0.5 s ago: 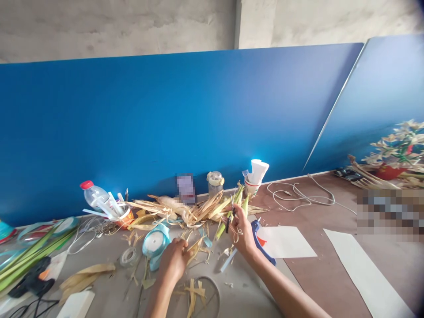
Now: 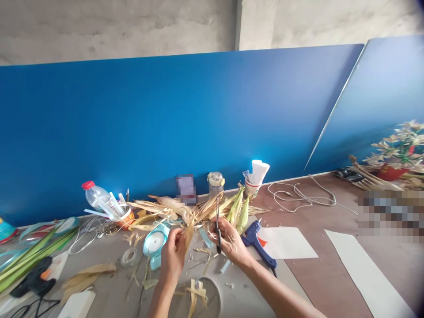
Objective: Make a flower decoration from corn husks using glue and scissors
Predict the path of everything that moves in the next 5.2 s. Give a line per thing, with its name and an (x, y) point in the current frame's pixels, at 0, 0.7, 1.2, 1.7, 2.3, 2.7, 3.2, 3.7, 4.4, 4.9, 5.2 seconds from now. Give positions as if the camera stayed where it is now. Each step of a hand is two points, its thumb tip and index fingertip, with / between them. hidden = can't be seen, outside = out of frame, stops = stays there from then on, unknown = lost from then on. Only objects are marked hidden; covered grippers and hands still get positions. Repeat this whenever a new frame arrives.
black-handled scissors: (218, 228) (211, 250) (211, 250) (210, 250) (208, 252) (208, 252) (209, 250) (209, 251) (214, 245) (214, 233) (217, 230)
dried corn husk piece: (189, 233) (189, 236) (190, 239) (190, 241) (190, 242) (190, 241) (191, 242) (191, 241) (187, 238) (197, 239) (200, 242)
left hand: (184, 235)/(183, 233) (189, 234)/(188, 234) (191, 235)/(190, 237) (190, 236)/(190, 239) (190, 236)/(189, 240) (191, 235)/(190, 240) (191, 236)/(191, 240) (192, 235)/(192, 239) (188, 233)/(187, 236) (201, 237)/(200, 236) (203, 239)/(203, 238)
right hand: (211, 235)/(212, 223) (210, 260)/(208, 252) (209, 260)/(212, 258) (211, 259)/(211, 258) (208, 264)/(213, 263) (207, 262)/(213, 262) (208, 260)/(213, 261) (209, 258)/(214, 259) (212, 249)/(212, 246) (204, 248)/(207, 231) (208, 240)/(210, 228)

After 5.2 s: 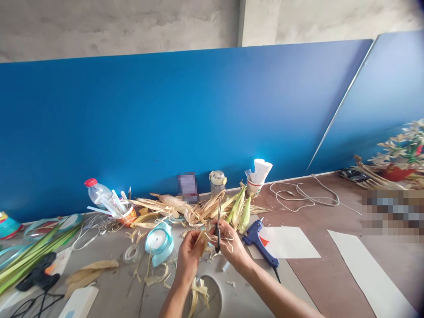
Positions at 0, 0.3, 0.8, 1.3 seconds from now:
black-handled scissors: (219, 229) (218, 232) (221, 229) (196, 200)
dried corn husk piece: (201, 240) (207, 245) (189, 230) (180, 228)
left hand: (205, 237)/(205, 237) (209, 240)/(209, 241) (192, 232)/(191, 238) (182, 229)/(182, 234)
right hand: (210, 238)/(212, 226) (211, 238)/(212, 227) (218, 232)/(215, 223) (201, 207)/(191, 195)

